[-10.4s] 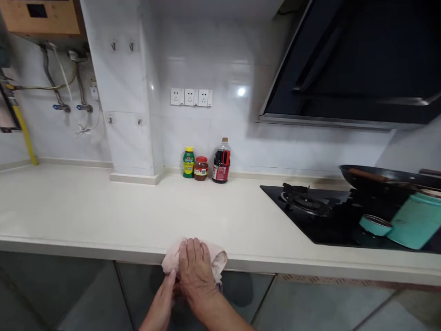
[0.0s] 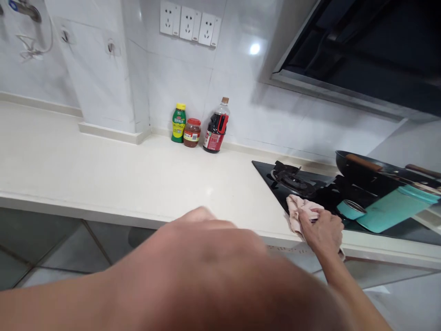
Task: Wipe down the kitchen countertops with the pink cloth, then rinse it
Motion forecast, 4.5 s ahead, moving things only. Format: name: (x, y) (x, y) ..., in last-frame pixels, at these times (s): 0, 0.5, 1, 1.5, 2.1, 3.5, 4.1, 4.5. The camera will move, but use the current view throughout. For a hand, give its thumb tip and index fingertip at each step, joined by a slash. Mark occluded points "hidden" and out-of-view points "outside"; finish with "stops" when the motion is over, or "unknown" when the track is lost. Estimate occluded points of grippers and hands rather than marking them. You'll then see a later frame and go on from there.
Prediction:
pink cloth: (303, 215) (305, 217) (314, 218) (309, 204) (241, 206) (249, 164) (180, 166) (242, 168)
right hand: (303, 213)/(314, 211) (301, 212)/(312, 211) (320, 216)/(327, 211) (292, 199)/(301, 195) (250, 218)/(245, 210) (236, 163)/(246, 156) (176, 179)/(173, 164) (235, 170)/(235, 164)

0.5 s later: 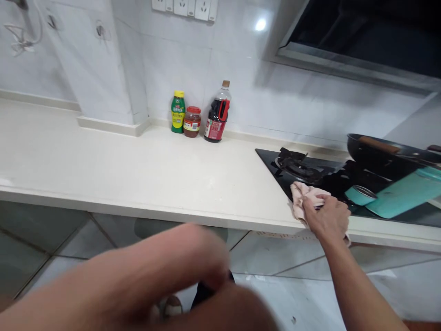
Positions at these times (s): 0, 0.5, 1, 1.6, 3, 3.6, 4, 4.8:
pink cloth: (309, 203) (319, 204) (314, 190) (242, 194) (251, 152) (179, 157) (243, 156) (263, 183)
right hand: (305, 199)/(317, 197) (325, 202)/(333, 196) (296, 185)/(305, 182) (250, 206)/(245, 198) (238, 151)/(248, 144) (176, 170)/(172, 155) (237, 158)/(236, 152) (258, 184)/(267, 172)

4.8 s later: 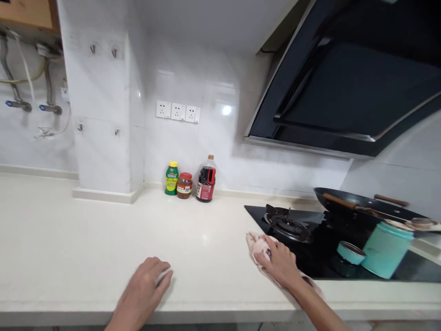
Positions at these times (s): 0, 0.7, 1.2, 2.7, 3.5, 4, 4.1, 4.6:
pink cloth: (263, 250) (186, 279) (257, 252) (235, 304) (226, 278) (204, 282) (189, 300) (261, 264)
left hand: (169, 272)/(170, 272) (163, 263)/(164, 249) (168, 266)/(168, 256) (172, 269)/(171, 262) (165, 268)/(167, 265) (168, 271)/(168, 267) (166, 270)/(166, 270) (170, 281)/(170, 270)
right hand: (259, 253)/(264, 236) (183, 314)/(175, 283) (252, 255)/(253, 241) outside/(225, 324) (245, 256)/(245, 256) (192, 283)/(194, 261) (179, 304)/(176, 278) (264, 269)/(261, 254)

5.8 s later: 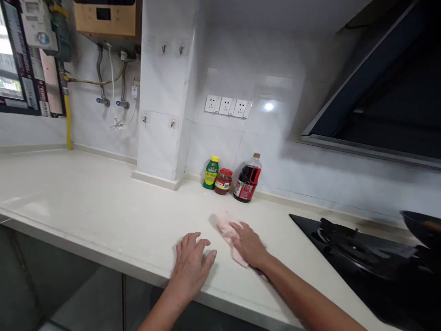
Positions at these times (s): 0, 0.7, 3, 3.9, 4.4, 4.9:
pink cloth: (232, 236) (230, 267) (236, 329) (218, 330) (208, 330) outside
left hand: (211, 253)/(211, 247) (209, 246)/(209, 237) (228, 261)/(218, 257) (221, 261)/(215, 258) (194, 314)/(193, 283) (154, 274)/(153, 257)
right hand: (235, 238)/(230, 225) (225, 277)/(219, 251) (211, 330)/(226, 310) unknown

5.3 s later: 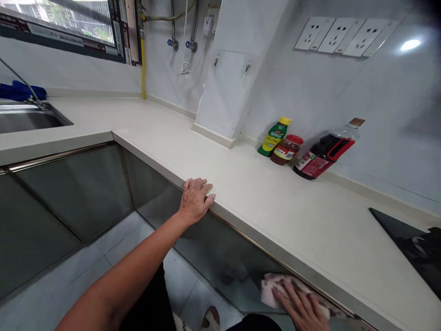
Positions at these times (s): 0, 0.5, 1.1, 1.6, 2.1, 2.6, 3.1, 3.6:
pink cloth: (284, 292) (206, 229) (226, 282) (359, 279) (287, 238) (370, 260) (315, 195) (224, 156)
left hand: (214, 195)/(213, 187) (214, 197)/(212, 189) (210, 195)/(211, 187) (209, 193)/(210, 185) (208, 191)/(209, 184) (211, 179)/(211, 176) unknown
right hand: (295, 311)/(274, 291) (211, 260)/(211, 247) (231, 279)/(229, 265) (398, 266)/(411, 254) (294, 239)/(283, 225) (376, 251)/(368, 240) (310, 186)/(317, 185) (217, 157)/(218, 152)

